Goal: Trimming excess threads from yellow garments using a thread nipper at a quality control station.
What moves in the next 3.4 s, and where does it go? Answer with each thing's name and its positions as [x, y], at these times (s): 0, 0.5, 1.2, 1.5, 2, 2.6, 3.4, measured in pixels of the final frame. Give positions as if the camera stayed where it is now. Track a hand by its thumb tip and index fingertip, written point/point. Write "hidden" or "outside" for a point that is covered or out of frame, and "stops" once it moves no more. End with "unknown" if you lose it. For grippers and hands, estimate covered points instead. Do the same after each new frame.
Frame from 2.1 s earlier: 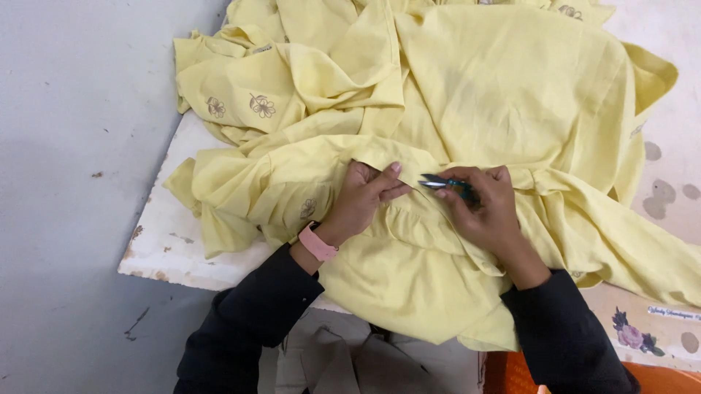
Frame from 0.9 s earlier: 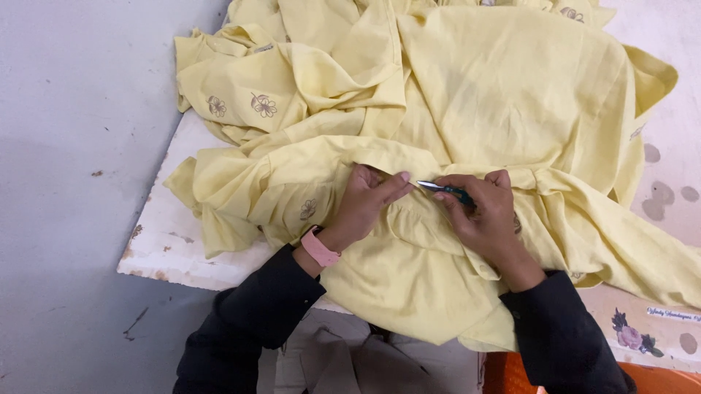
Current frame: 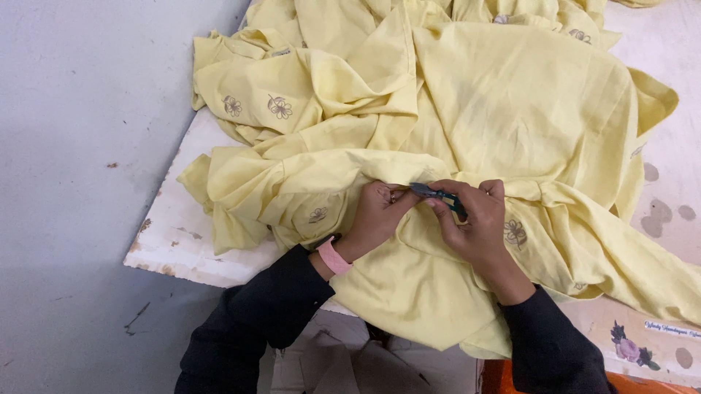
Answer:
green and black thread nipper: [439, 197] [443, 196] [551, 188] [490, 245] [464, 250] [465, 251] [467, 257]
yellow flower-embroidered blouse: [509, 162] [512, 165] [519, 166] [522, 169] stops
left hand: [431, 180]/[418, 212] [429, 198]/[437, 193] [455, 219]/[456, 210] [453, 225]/[461, 197] [449, 225]/[465, 197] [445, 225]/[465, 200] [456, 241]/[467, 193]
right hand: [424, 197]/[430, 183] [430, 198]/[435, 189] [519, 180]/[556, 168] [475, 246]/[494, 231] [462, 256]/[472, 241] [461, 258]/[473, 246] [464, 262]/[475, 250]

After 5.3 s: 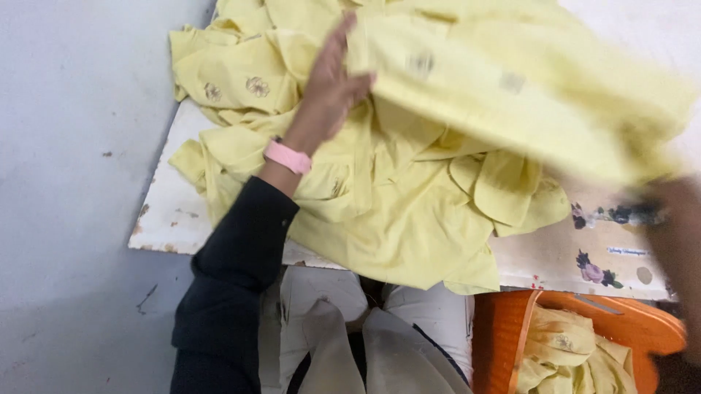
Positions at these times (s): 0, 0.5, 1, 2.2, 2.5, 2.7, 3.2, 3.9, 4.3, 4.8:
green and black thread nipper: hidden [461, 165] [410, 153] [430, 156] [422, 159] [419, 160] [421, 162] [416, 165] [445, 152] [445, 153]
yellow flower-embroidered blouse: [515, 93] [476, 116] [471, 116] [476, 110] [475, 111] [475, 111] [473, 113] [478, 114] [475, 116] [473, 117]
left hand: [373, 75]/[342, 14] [377, 151]/[376, 123] [371, 142]/[358, 104] [350, 126]/[337, 93] [351, 128]/[337, 94] [352, 128]/[338, 92] [352, 128]/[336, 90] [349, 129]/[333, 94] [343, 126]/[324, 91] [385, 161]/[379, 127]

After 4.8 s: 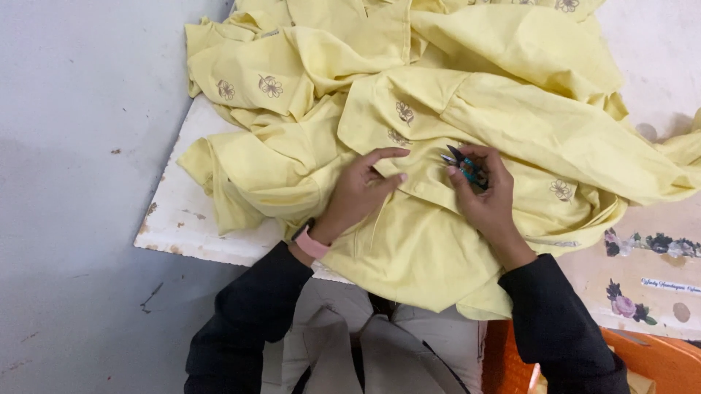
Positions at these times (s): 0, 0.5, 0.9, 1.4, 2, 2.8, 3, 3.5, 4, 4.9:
green and black thread nipper: [468, 167] [432, 180] [424, 179] [467, 189] [459, 191] [457, 191] [458, 189] [554, 253] [510, 284] [462, 213]
yellow flower-embroidered blouse: [504, 131] [499, 131] [495, 130] [497, 131] [498, 131] [500, 133] [500, 133] [482, 133] [474, 170] [468, 155]
left hand: [402, 173]/[398, 136] [386, 151]/[377, 110] [384, 151]/[373, 108] [366, 138]/[353, 102] [365, 140]/[353, 106] [364, 141]/[352, 107] [364, 139]/[349, 102] [316, 62]/[287, 15] [344, 118]/[315, 79] [424, 219]/[422, 212]
right hand: [448, 166]/[463, 149] [430, 181]/[432, 171] [430, 179]/[428, 174] [469, 192]/[472, 181] [461, 195]/[459, 185] [454, 192]/[459, 185] [455, 194]/[460, 185] [579, 256]/[560, 227] [481, 295]/[484, 258] [441, 217]/[458, 207]

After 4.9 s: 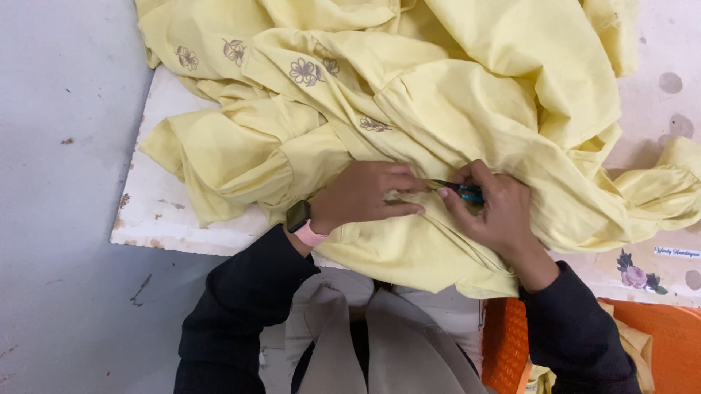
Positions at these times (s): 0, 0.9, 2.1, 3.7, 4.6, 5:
green and black thread nipper: [464, 192] [509, 214] [565, 262] [526, 295] outside [637, 227]
yellow flower-embroidered blouse: [471, 126] [475, 130] [490, 143] [505, 179] [519, 166] [534, 177]
left hand: [422, 203]/[419, 194] [434, 210]/[433, 197] [462, 256]/[455, 236] [480, 295]/[482, 292] [367, 237]/[382, 218] [476, 267]/[462, 212]
right hand: [441, 196]/[459, 184] [484, 213]/[497, 198] [531, 266]/[535, 240] [507, 288]/[512, 280] outside [621, 229]/[646, 204]

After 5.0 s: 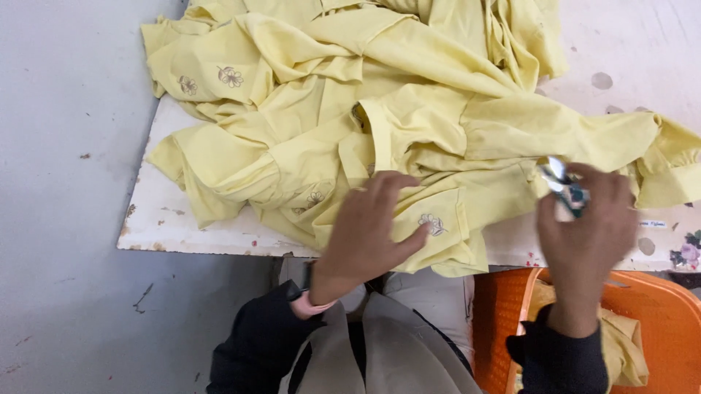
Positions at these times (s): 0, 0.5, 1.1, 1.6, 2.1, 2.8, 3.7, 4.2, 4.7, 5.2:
green and black thread nipper: [566, 189] [499, 220] [514, 226] [468, 225] [467, 228] [482, 235] [502, 248] [628, 236] outside [487, 218]
yellow flower-embroidered blouse: [482, 159] [482, 158] [475, 160] [474, 160] [473, 159] [471, 164] [473, 165] [511, 184] [502, 191] [467, 182]
left hand: [432, 227]/[418, 184] [440, 189]/[443, 175] [448, 206]/[449, 196] [431, 204]/[432, 209] [431, 201]/[432, 218] [442, 222]/[450, 227] [449, 236]/[462, 236] [349, 151]/[341, 151] [356, 171]/[356, 169] [366, 197]/[349, 183]
right hand: [555, 194]/[568, 169] [471, 220]/[501, 197] [483, 221]/[512, 202] [454, 224]/[465, 208] [458, 224]/[463, 217] [448, 225]/[455, 217] [463, 235]/[464, 229] outside/[664, 226] outside [467, 224]/[490, 211]

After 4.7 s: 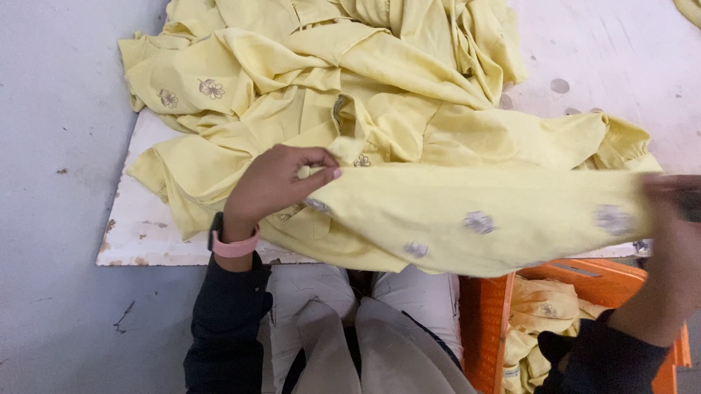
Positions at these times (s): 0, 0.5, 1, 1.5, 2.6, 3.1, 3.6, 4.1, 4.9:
green and black thread nipper: [690, 205] [465, 213] [434, 201] [379, 199] [627, 151] [464, 188] [475, 205] [577, 186] [492, 143]
yellow flower-embroidered blouse: [476, 186] [444, 180] [429, 178] [433, 176] [501, 171] [505, 168] [506, 169] [500, 179] [507, 180]
left hand: [339, 173]/[339, 172] [350, 200]/[332, 187] [340, 200]/[327, 191] [333, 196]/[332, 190] [382, 164]/[390, 154] [417, 199]/[426, 182] [410, 193]/[412, 193] [419, 168]/[408, 151] [388, 167]/[371, 168]
right hand: [652, 179]/[663, 179] [447, 220]/[467, 206] [421, 204]/[441, 196] [379, 205]/[386, 198] [606, 144]/[618, 137] [445, 186]/[458, 171] [457, 200]/[465, 187] [550, 174]/[550, 157] [464, 140]/[487, 116]

